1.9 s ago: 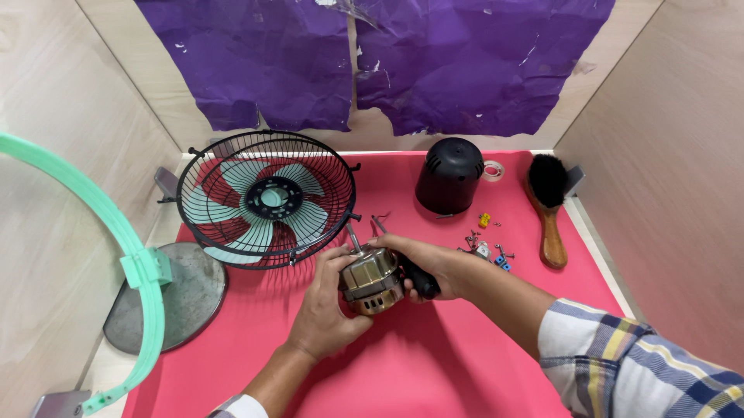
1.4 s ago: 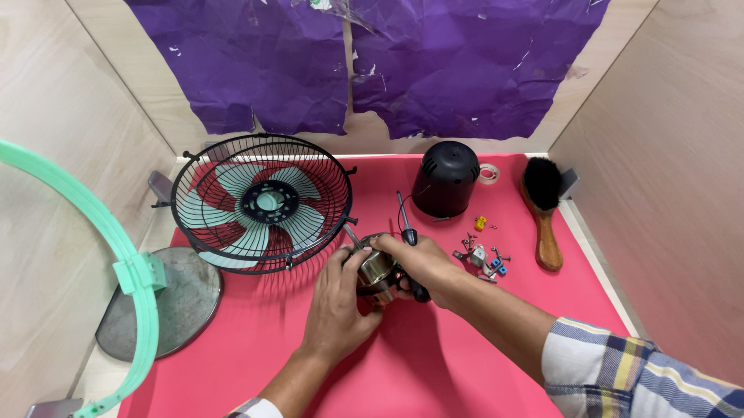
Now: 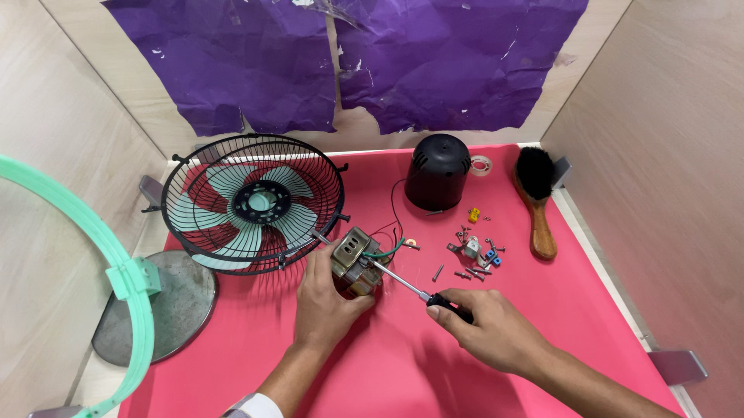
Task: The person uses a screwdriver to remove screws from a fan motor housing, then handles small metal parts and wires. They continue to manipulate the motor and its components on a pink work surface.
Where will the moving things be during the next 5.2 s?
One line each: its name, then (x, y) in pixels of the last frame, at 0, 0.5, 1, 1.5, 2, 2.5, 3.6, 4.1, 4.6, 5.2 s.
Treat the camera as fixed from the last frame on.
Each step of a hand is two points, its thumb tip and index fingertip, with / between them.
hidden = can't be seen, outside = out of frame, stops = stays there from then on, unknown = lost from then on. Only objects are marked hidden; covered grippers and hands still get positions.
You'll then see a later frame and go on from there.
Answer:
metal fan motor with wires: (357, 262) (356, 262) (359, 263) (360, 263) (361, 267) (367, 279) (382, 270) (379, 273) (374, 269) (374, 268)
black-handled screwdriver: (432, 301) (419, 293) (416, 251) (409, 235) (402, 238) (397, 256) (411, 238) (408, 240) (412, 252) (416, 262)
left hand: (370, 296)/(342, 242) (369, 294)/(339, 243) (369, 299)/(339, 242) (369, 296)/(338, 244) (365, 304)/(341, 250) (371, 311)/(354, 257) (399, 308)/(378, 239) (403, 301)/(363, 237) (399, 310)/(358, 245) (395, 299)/(356, 247)
right hand: (435, 309)/(448, 321) (416, 301)/(431, 314) (409, 257)/(460, 268) (415, 245)/(458, 226) (378, 233)/(399, 263) (364, 235)/(384, 271) (379, 231)/(396, 267) (378, 230)/(397, 264) (397, 253)/(401, 269) (397, 281)/(403, 277)

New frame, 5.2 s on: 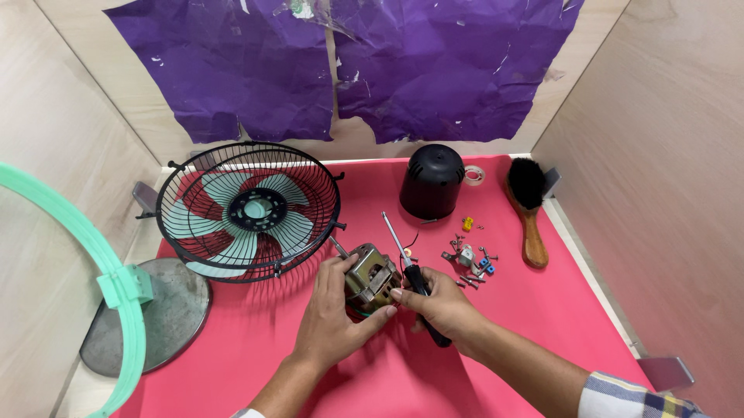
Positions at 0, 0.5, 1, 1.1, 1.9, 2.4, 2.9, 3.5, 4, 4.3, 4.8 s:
black-handled screwdriver: (413, 273) (409, 282) (429, 297) (438, 306) (425, 310) (443, 285) (423, 256) (451, 238) (406, 253) (419, 262) (418, 244)
left hand: (391, 310)/(353, 257) (387, 312)/(350, 256) (378, 311)/(350, 258) (378, 310)/(350, 257) (379, 309)/(352, 256) (378, 311)/(355, 256) (380, 322)/(369, 262) (378, 321)/(359, 262) (377, 321)/(352, 267) (383, 331)/(357, 266) (375, 315)/(361, 261)
right hand: (393, 291)/(400, 287) (389, 313)/(402, 301) (428, 306)/(431, 320) (445, 314)/(443, 328) (435, 324)/(425, 315) (448, 293)/(451, 296) (443, 253)/(475, 255) (442, 261)/(478, 266) (384, 248)/(386, 274) (380, 241)/(389, 267) (376, 248)/(388, 275)

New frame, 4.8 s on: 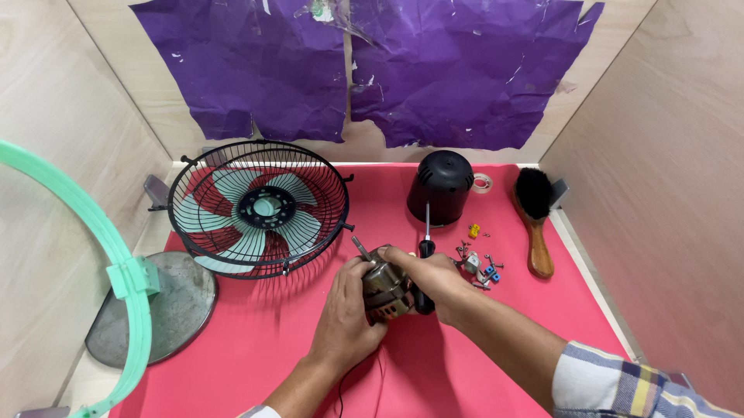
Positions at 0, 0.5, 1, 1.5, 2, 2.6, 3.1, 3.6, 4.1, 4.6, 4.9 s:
metal fan motor with wires: (386, 287) (379, 289) (378, 286) (375, 283) (370, 281) (369, 282) (367, 283) (374, 283) (374, 284) (379, 289) (388, 298)
black-handled screwdriver: (427, 248) (417, 254) (418, 267) (432, 291) (437, 311) (438, 308) (431, 284) (416, 251) (426, 213) (415, 261) (424, 264)
left hand: (381, 317)/(370, 263) (393, 316)/(359, 259) (384, 322)/(355, 265) (384, 318)/(355, 264) (382, 317)/(351, 263) (379, 317)/(351, 264) (378, 317)/(351, 265) (377, 321)/(354, 265) (379, 322)/(356, 266) (373, 322)/(362, 264) (387, 329)/(374, 275)
right hand: (384, 250)/(395, 277) (372, 257)/(386, 288) (408, 262)/(409, 285) (433, 295)/(441, 321) (451, 321)/(452, 340) (447, 324)/(451, 316) (436, 295)/(445, 285) (428, 249)/(449, 249) (432, 243)/(467, 239) (402, 259)/(401, 281) (394, 254)/(391, 276)

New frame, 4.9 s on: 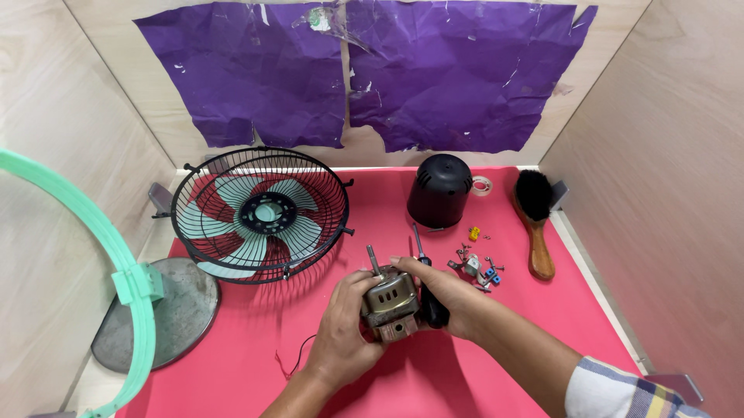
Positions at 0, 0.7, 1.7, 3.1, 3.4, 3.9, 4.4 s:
metal fan motor with wires: (391, 304) (380, 300) (377, 294) stops
black-handled screwdriver: (425, 269) (419, 263) (425, 289) (450, 326) (440, 320) (440, 295) (435, 268)
left hand: (390, 335)/(376, 281) (388, 330)/(363, 273) (380, 329)/(360, 272) stops
right hand: (396, 260)/(394, 282) (378, 268)/(384, 293) (429, 304)/(431, 318) (470, 346)/(457, 322) (453, 341)/(445, 317) (465, 311)/(448, 293) (461, 269)/(450, 269)

